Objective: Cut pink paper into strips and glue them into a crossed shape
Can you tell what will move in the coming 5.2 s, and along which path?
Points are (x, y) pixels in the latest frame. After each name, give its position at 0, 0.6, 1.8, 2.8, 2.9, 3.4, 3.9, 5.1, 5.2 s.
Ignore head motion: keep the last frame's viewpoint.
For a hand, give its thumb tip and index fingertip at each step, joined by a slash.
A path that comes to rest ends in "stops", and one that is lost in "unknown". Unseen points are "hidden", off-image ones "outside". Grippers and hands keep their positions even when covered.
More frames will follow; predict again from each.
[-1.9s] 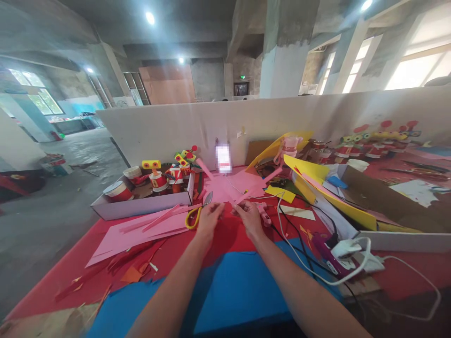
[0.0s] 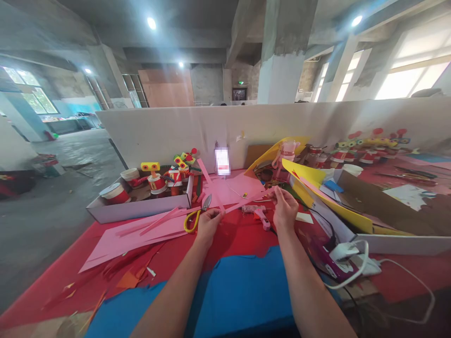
right hand: (279, 187)/(276, 190) (231, 212)/(230, 215) (228, 214)/(227, 215) (228, 215)/(230, 216) (229, 215)/(230, 217) (229, 213)/(230, 215) (231, 213)/(231, 214) (231, 211)/(231, 212) (228, 213)/(228, 214)

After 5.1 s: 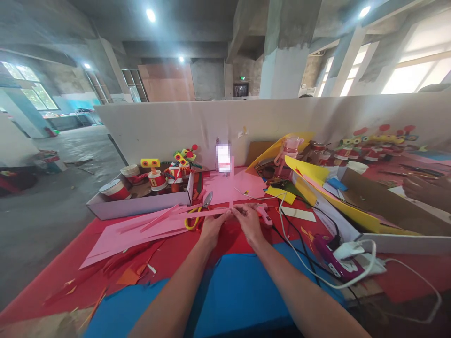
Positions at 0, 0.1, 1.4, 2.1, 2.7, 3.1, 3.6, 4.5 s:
joined pink paper strips: (230, 209) (227, 209) (231, 210) (228, 210) (228, 214) (230, 210) (230, 211) (242, 202)
left hand: (232, 212)/(231, 211) (229, 212)/(228, 211) (230, 210)/(229, 214) (230, 211)/(228, 215) (231, 214)/(228, 217) (232, 213)/(231, 213) (230, 211)/(228, 216) (202, 199)/(200, 202)
right hand: (232, 208)/(232, 209) (229, 211)/(229, 211) (230, 210)/(233, 213) (230, 212)/(230, 213) (230, 212)/(230, 212) (232, 208)/(232, 209) (231, 210)/(231, 210) (241, 201)/(243, 204)

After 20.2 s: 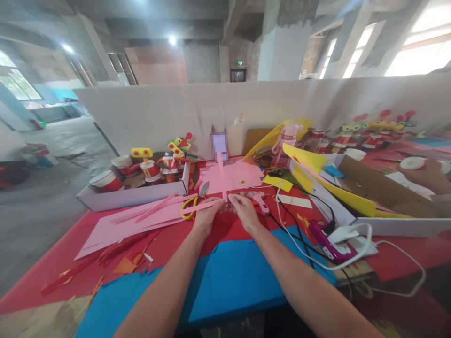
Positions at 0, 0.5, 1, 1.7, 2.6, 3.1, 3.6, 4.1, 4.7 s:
joined pink paper strips: (225, 200) (226, 201) (226, 198) (225, 201) (223, 203) (229, 197) (226, 198) (228, 199) (233, 195)
left hand: (226, 202)/(224, 202) (225, 200)/(222, 205) (227, 201)/(225, 201) (226, 200)/(224, 205) (225, 203)/(223, 205) (228, 203)/(227, 200) (226, 200)/(225, 203) (227, 201)/(224, 202) (206, 191)/(204, 194)
right hand: (226, 197)/(225, 201) (224, 200)/(226, 204) (226, 198)/(229, 200) (226, 200)/(227, 203) (225, 201)/(224, 201) (229, 196)/(229, 198) (225, 199)/(226, 199) (225, 199)/(228, 199) (230, 195)/(234, 196)

